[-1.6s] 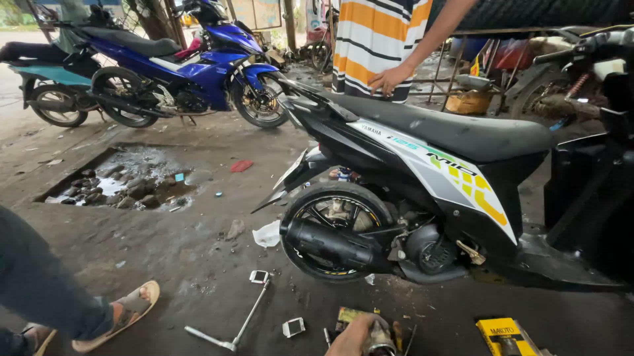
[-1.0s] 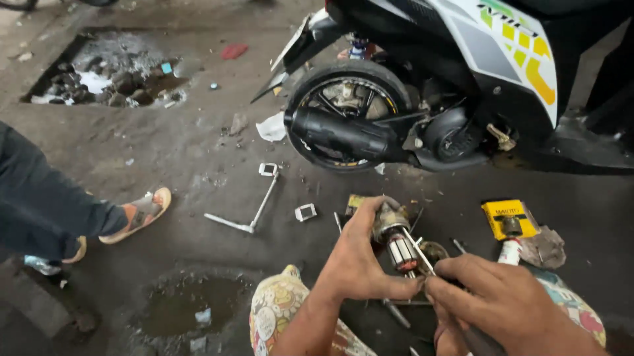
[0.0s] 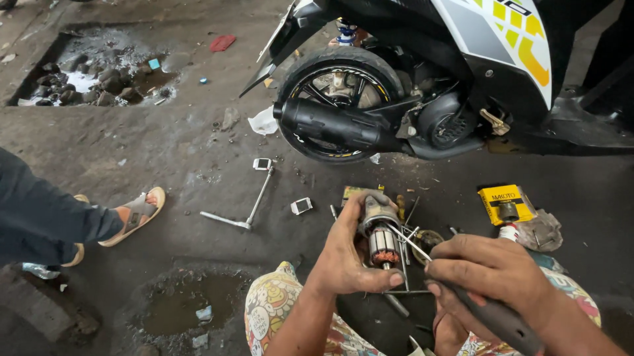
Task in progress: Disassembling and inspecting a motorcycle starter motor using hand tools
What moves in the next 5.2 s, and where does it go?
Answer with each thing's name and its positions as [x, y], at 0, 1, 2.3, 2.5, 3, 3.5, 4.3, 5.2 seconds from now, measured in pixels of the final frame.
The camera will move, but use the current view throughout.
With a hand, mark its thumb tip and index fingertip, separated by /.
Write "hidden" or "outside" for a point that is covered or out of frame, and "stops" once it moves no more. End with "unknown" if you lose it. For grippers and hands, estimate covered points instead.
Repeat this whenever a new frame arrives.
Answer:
starter motor armature with end bracket: [381, 233] [389, 233] [391, 237] [385, 235] [386, 241] stops
black and red handled screwdriver: [461, 288] [480, 256] [472, 278] [476, 278] [446, 302] [480, 290] [494, 268] [490, 273]
left hand: [399, 277]/[388, 204] [417, 274]/[379, 197] [414, 274]/[388, 203] [400, 277]/[394, 213] [393, 279]/[396, 214] [419, 290]/[396, 213] [418, 290]/[388, 206] [416, 284]/[386, 208]
right hand: [434, 285]/[427, 276] [453, 251]/[449, 241] [450, 274]/[447, 266] [460, 282]/[457, 267] [437, 315]/[429, 296] [461, 291]/[455, 280] [475, 257]/[467, 249] [473, 266]/[466, 256]

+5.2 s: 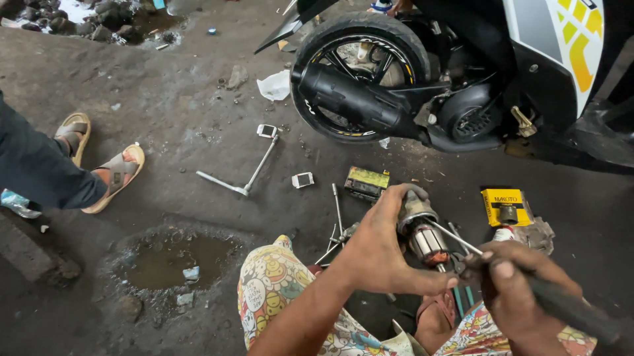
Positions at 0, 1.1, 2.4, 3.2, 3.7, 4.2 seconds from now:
starter motor armature with end bracket: [423, 230] [430, 239] [429, 237] [429, 238] [427, 239] [430, 245]
black and red handled screwdriver: [515, 276] [521, 284] [514, 283] [512, 286] [503, 288] [503, 297]
left hand: [449, 279]/[420, 195] [452, 286]/[427, 208] [452, 281]/[427, 202] [451, 284]/[426, 202] [449, 285]/[426, 207] [449, 292]/[427, 204]
right hand: [499, 267]/[491, 255] [508, 269]/[495, 263] [495, 264]/[487, 260] [492, 277]/[492, 258] [478, 278]/[474, 269] [477, 287]/[477, 279]

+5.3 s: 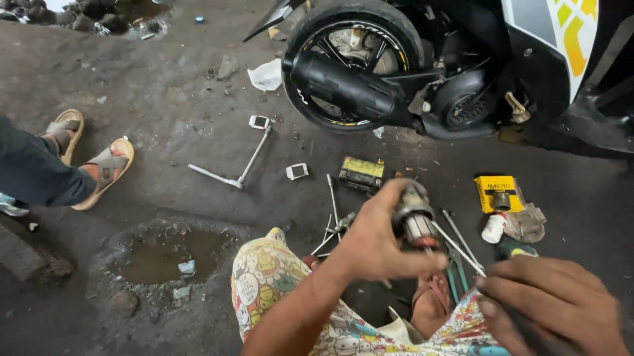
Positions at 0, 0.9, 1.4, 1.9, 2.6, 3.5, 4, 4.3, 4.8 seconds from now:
starter motor armature with end bracket: [416, 218] [392, 190] [395, 194] [383, 184] [386, 188] [388, 195] [390, 198] [395, 202] [396, 205]
black and red handled screwdriver: [501, 298] [480, 267] [431, 226] [415, 226] [470, 239] [457, 243] [471, 239] [481, 243] [488, 253]
left hand: [441, 255]/[421, 194] [389, 186]/[394, 180] [398, 190]/[401, 179] [396, 202]/[383, 159] [416, 217]/[386, 161] [414, 223]/[390, 167] [414, 226]/[394, 170] [417, 239]/[400, 171] [417, 245]/[399, 174]
right hand: [481, 297]/[480, 291] [460, 260]/[460, 249] [474, 218]/[468, 213] [480, 214]/[475, 206] [452, 231]/[441, 221] [442, 242]/[431, 226] [454, 230]/[444, 225] [463, 235]/[449, 229] [466, 245]/[456, 239]

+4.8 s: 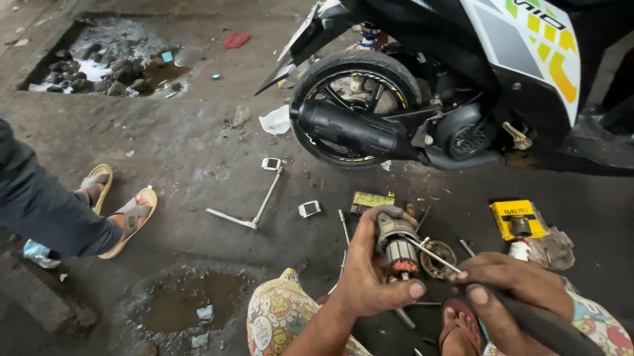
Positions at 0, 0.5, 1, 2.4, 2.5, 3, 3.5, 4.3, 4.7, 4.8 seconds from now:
black and red handled screwdriver: [492, 292] [487, 296] [494, 278] [501, 290] [495, 295] [487, 293] [486, 289] [487, 280] [497, 278] [495, 275]
left hand: [420, 286]/[399, 216] [417, 278]/[399, 216] [422, 280]/[404, 219] [407, 282]/[393, 215] [407, 287]/[393, 215] [416, 291]/[396, 217] [412, 288]/[396, 216] [421, 289]/[399, 218] [425, 274]/[389, 211] [427, 267]/[386, 207]
right hand: [469, 284]/[461, 278] [467, 289]/[457, 276] [486, 273]/[484, 260] [491, 286]/[479, 277] [487, 292]/[471, 281] [474, 289]/[462, 276] [475, 285]/[464, 270] [486, 278]/[472, 270] [495, 275]/[480, 266] [493, 273]/[480, 262]

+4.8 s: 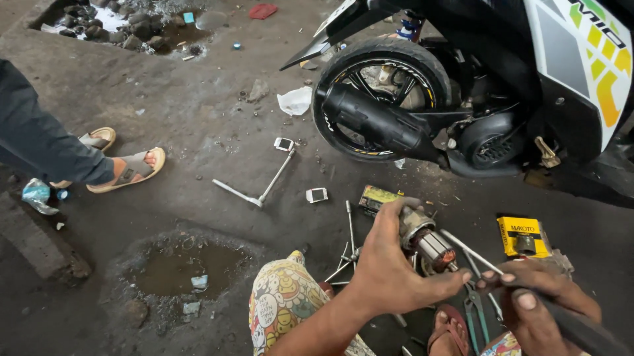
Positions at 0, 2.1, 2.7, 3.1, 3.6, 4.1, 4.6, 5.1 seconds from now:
starter motor armature with end bracket: [427, 240] [402, 211] [410, 209] [394, 203] [404, 207] [412, 208] [409, 212] [415, 218]
black and red handled screwdriver: [530, 293] hidden hidden [376, 300] stops
left hand: [461, 274]/[420, 206] [378, 192]/[385, 196] [382, 186]/[396, 192] [363, 185]/[384, 184] [376, 189]/[398, 189] [379, 190]/[401, 190] [382, 194]/[400, 194] [389, 193]/[416, 196]
right hand: [519, 289]/[505, 276] [417, 209]/[412, 197] [424, 210]/[422, 198] [409, 220]/[415, 183] [424, 209]/[441, 201] [444, 232]/[436, 187] [437, 229]/[450, 220] [432, 284]/[435, 270]

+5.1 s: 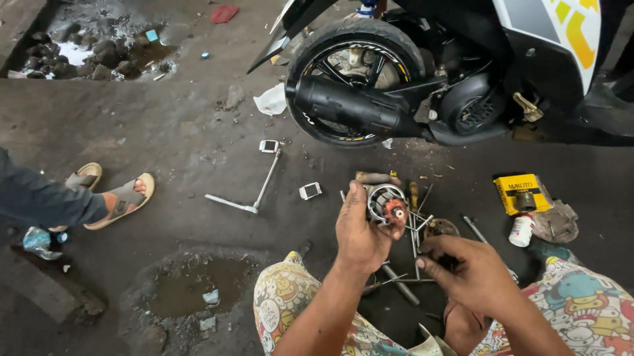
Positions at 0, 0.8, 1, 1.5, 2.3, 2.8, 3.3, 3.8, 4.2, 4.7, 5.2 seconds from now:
starter motor armature with end bracket: [387, 205] [381, 207] [379, 209] [400, 217] [406, 222] [398, 220] [379, 223] [376, 230] [401, 192] [413, 207] [401, 204]
cylindrical metal starter motor housing: [525, 201] [525, 201] [525, 201] [525, 201] [525, 201] [525, 201] [525, 201] [527, 206] [551, 189] [518, 220] [473, 207]
left hand: [357, 184]/[385, 182] [357, 185]/[396, 191] [360, 186]/[393, 192] [363, 209]/[387, 194] [370, 203]/[395, 196] [370, 201]/[389, 201] [357, 203]/[386, 211] [339, 214]/[370, 211] [364, 188]/[396, 179] [368, 220]/[396, 191] [378, 208]/[387, 181]
right hand: [420, 265]/[422, 250] [418, 271]/[419, 259] [419, 273]/[419, 259] [433, 270]/[449, 218] [414, 244]/[425, 219] [416, 241]/[417, 215] [559, 180]/[566, 188] [521, 209]/[530, 209] [536, 198]/[557, 187] [508, 246]/[546, 197] [469, 224]/[498, 171]

